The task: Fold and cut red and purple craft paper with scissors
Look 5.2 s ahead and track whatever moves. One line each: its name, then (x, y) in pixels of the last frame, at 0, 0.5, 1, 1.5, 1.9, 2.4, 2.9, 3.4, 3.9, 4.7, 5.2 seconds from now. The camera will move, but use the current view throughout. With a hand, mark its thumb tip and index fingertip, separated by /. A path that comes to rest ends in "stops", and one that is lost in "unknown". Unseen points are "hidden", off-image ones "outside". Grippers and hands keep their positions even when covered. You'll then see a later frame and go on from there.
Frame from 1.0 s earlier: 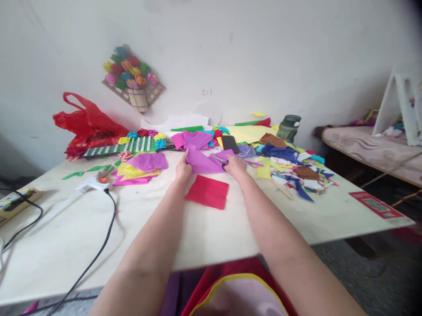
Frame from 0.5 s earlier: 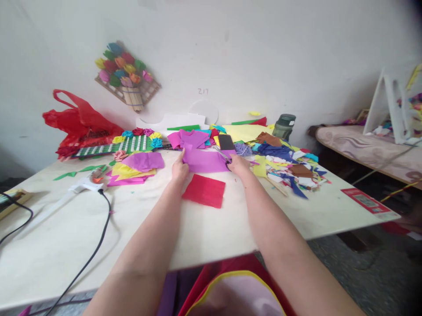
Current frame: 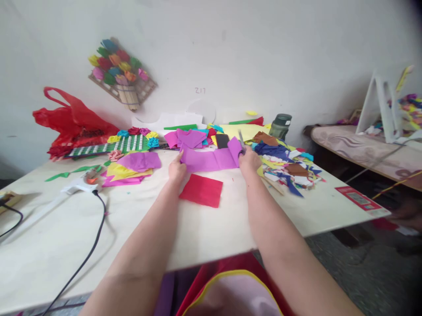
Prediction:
black-handled scissors: (242, 145) (245, 144) (226, 160) (227, 164) (228, 163) (228, 163) (228, 163) (228, 163) (224, 162) (225, 161) (229, 157)
left hand: (182, 166)/(183, 152) (183, 165)/(182, 156) (182, 166)/(179, 159) (178, 166)/(174, 160) (178, 167)/(175, 160) (181, 171)/(179, 167) unknown
right hand: (242, 154)/(244, 149) (246, 151)/(251, 145) (228, 162)/(229, 159) (230, 166)/(230, 164) (209, 163)/(208, 157) (202, 171)/(201, 165) (202, 171)/(201, 165) (202, 172)/(202, 165) (227, 166)/(229, 164) (229, 163)/(229, 159) (233, 160)/(234, 157)

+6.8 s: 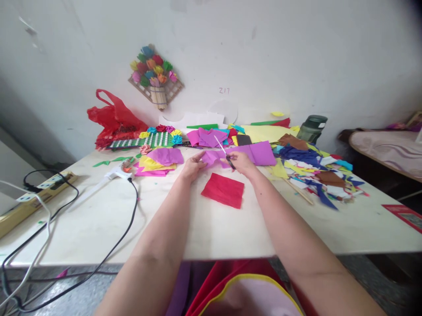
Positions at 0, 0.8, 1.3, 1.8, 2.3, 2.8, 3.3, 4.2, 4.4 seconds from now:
black-handled scissors: (226, 155) (226, 169) (223, 167) (222, 167) (221, 166) (221, 166) stops
right hand: (224, 160)/(225, 160) (225, 171)/(227, 176) (222, 171)/(222, 175) (219, 169)/(223, 174) (219, 169)/(220, 174) (218, 170)/(220, 174) stops

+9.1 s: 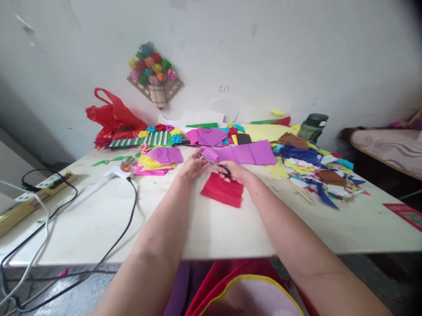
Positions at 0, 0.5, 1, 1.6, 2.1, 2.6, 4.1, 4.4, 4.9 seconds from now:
black-handled scissors: (217, 166) (217, 166) (216, 165) (216, 166) (215, 165) (219, 167) (245, 169) (251, 165) (251, 165)
left hand: (207, 162)/(205, 146) (206, 162)/(205, 146) (207, 163)/(206, 146) (207, 163)/(205, 145) (203, 160)/(205, 146) (201, 157)/(204, 146) (198, 160)/(192, 153) (197, 158)/(194, 155) (196, 157)/(196, 157)
right hand: (214, 168)/(217, 170) (214, 168)/(218, 171) (213, 166)/(217, 171) (213, 166)/(217, 170) (213, 168)/(216, 172) (218, 166)/(217, 173) (242, 164)/(244, 161) (211, 172)/(210, 173) (213, 164)/(211, 167)

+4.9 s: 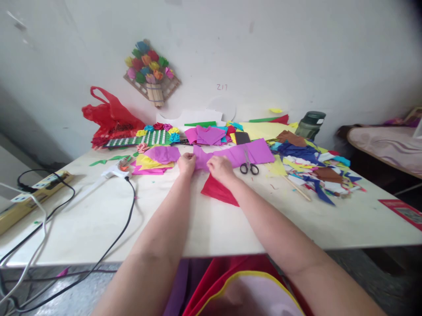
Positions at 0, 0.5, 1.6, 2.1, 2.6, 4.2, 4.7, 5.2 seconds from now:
red paper square: (219, 190) (219, 190) (206, 154) (207, 157) (208, 160) (208, 158) (205, 162) (205, 162)
left hand: (195, 156)/(194, 156) (196, 157)/(195, 157) (203, 156)/(203, 154) (198, 157)/(200, 155) (196, 157)/(200, 153) (193, 156)/(197, 154) (192, 154)/(198, 152) (191, 148)/(200, 152)
right hand: (211, 162)/(209, 165) (266, 150)/(267, 151) (213, 148)/(213, 149) unknown

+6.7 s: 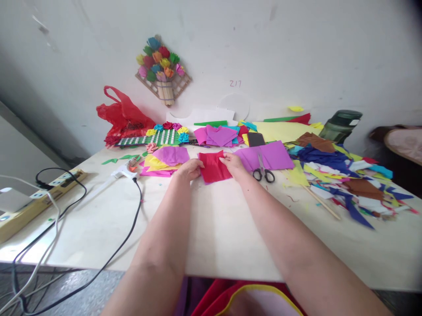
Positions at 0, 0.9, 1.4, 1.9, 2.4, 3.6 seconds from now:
left hand: (205, 169)/(210, 156) (204, 168)/(209, 156) (204, 167)/(210, 156) (201, 156)/(206, 153) (201, 156)/(208, 153) (205, 164)/(208, 156)
right hand: (219, 158)/(219, 158) (225, 159)/(223, 149) (202, 172)/(201, 157) (201, 176)/(200, 159) (202, 177)/(198, 162) (203, 178)/(202, 157)

